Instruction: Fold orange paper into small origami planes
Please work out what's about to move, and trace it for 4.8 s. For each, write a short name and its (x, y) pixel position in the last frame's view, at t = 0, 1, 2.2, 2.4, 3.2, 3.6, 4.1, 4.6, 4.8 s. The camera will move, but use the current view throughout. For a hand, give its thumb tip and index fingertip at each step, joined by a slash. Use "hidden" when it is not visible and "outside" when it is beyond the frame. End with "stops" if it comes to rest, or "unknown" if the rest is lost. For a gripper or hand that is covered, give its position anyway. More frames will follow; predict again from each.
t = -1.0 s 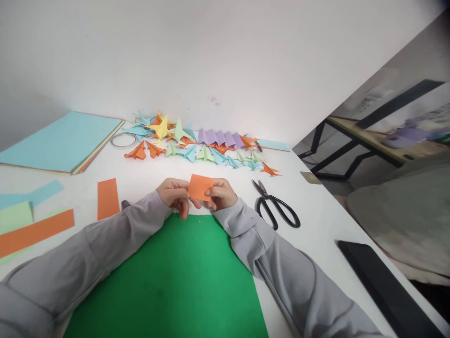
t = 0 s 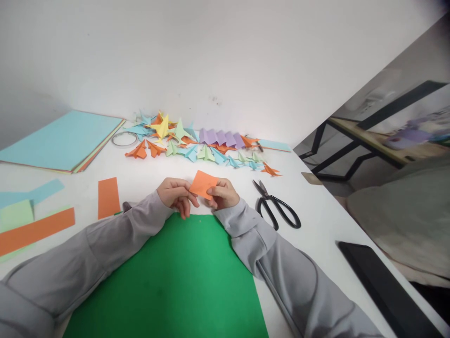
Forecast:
left hand: (194, 196)/(196, 197) (205, 193)/(195, 202) (201, 196)/(194, 201) (200, 197)/(193, 203) (202, 195)/(194, 199) (202, 196)/(193, 196) (202, 200)/(195, 199) (198, 200)/(195, 198) (197, 200)/(194, 198)
right hand: (207, 192)/(205, 193) (198, 191)/(198, 200) (196, 192)/(197, 198) (195, 196)/(197, 200) (197, 192)/(198, 196) (196, 191)/(198, 196) (194, 191)/(196, 194) (195, 189)/(196, 192) (196, 186)/(198, 191)

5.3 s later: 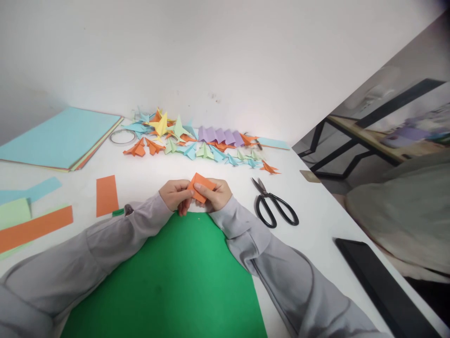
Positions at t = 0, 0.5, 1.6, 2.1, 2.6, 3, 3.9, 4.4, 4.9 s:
small folded orange paper: (200, 187) (200, 187) (199, 196) (200, 198) (202, 199) (200, 199) (200, 199) (199, 201) (194, 184)
left hand: (199, 193)/(193, 198) (195, 193)/(192, 197) (197, 194)/(193, 197) (197, 195)/(192, 197) (194, 198)/(194, 198) (191, 197)/(192, 195) (203, 198)/(192, 200) (204, 206)/(195, 206) (202, 186)/(193, 194)
right hand: (195, 183)/(194, 192) (194, 183)/(194, 194) (194, 191)/(197, 191) (199, 191)/(200, 193) (202, 191)/(201, 193) (205, 190)/(201, 190) (202, 188)/(205, 192) (200, 186)/(204, 191) (202, 179)/(202, 184)

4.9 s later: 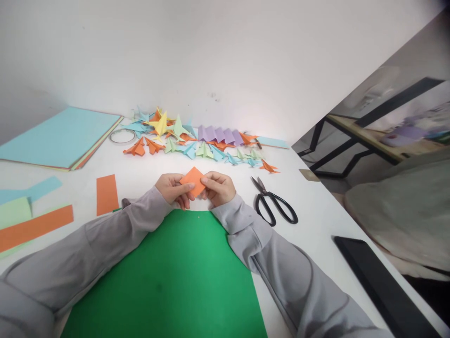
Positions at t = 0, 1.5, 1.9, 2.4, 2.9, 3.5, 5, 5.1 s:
small folded orange paper: (193, 183) (187, 185) (187, 185) (188, 187) (188, 189) stops
left hand: (202, 185)/(193, 192) (192, 176)/(190, 178) (195, 175)/(190, 179) (196, 180)/(193, 180) (193, 178)/(193, 181) (193, 180)/(192, 182) (198, 185)/(193, 185) (198, 186)/(193, 185)
right hand: (202, 178)/(202, 183) (193, 187)/(194, 184) (193, 190)/(191, 184) (189, 189)/(193, 184) (189, 191)/(193, 187) stops

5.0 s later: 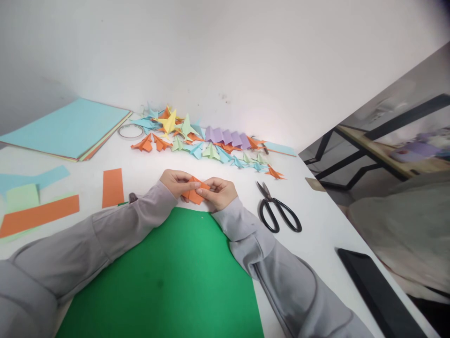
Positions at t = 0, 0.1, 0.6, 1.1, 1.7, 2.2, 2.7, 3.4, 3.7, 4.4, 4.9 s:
small folded orange paper: (194, 191) (194, 191) (194, 191) (194, 193) (196, 196) (197, 195) (196, 196) (202, 189) (203, 193) (204, 195) (208, 189)
left hand: (205, 185)/(199, 184) (205, 185)/(199, 184) (205, 185)/(197, 186) (205, 185)/(197, 186) (207, 187)/(198, 190) (198, 167)/(194, 186) (206, 185)/(194, 191) (206, 185)/(197, 188) (207, 192)/(201, 194) (208, 195)/(200, 197) (209, 189)/(199, 196)
right hand: (194, 190)/(201, 189) (194, 190)/(200, 189) (194, 190)/(201, 190) (194, 192)/(200, 195) (195, 194)/(202, 197) (197, 193)/(203, 196) (196, 192)/(202, 196) (203, 183)/(206, 188) stops

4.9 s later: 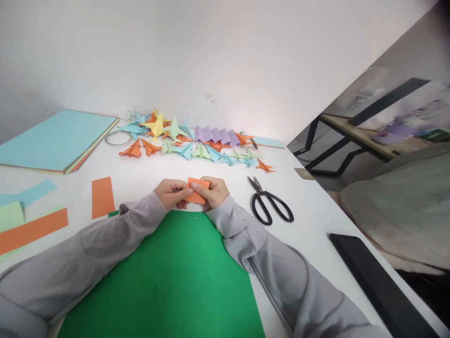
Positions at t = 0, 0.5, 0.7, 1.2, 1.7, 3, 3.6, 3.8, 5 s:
left hand: (198, 190)/(189, 198) (200, 196)/(191, 201) (200, 196)/(191, 201) (198, 194)/(194, 197) (198, 187)/(194, 192) (189, 188)/(190, 189) (189, 190)/(185, 192) (197, 184)/(190, 192) (199, 192)/(189, 196)
right hand: (191, 184)/(199, 193) (190, 184)/(199, 193) (190, 185)/(201, 194) (187, 187)/(196, 194) (187, 177)/(194, 188) (192, 172)/(196, 185) (193, 172)/(197, 185) (191, 173)/(196, 185) (189, 180)/(191, 190)

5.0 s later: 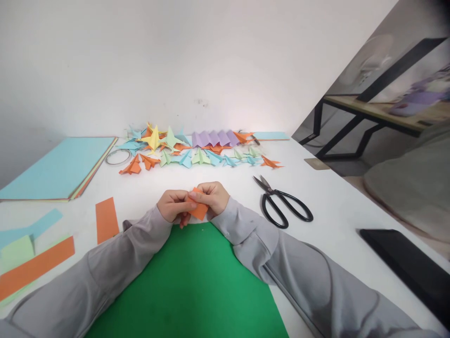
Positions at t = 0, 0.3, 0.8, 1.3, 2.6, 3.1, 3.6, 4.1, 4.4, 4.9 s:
small folded orange paper: (198, 205) (196, 205) (192, 201) (188, 200) (185, 191) (190, 182) (191, 193) (190, 196) stops
left hand: (201, 204)/(192, 209) (198, 204)/(190, 207) (191, 189)/(183, 194) (190, 185)/(183, 193) (182, 177)/(178, 191) (192, 189)/(187, 195) (189, 187)/(185, 186) (191, 189)/(187, 187) (190, 189)/(186, 186) (187, 188)/(185, 184)

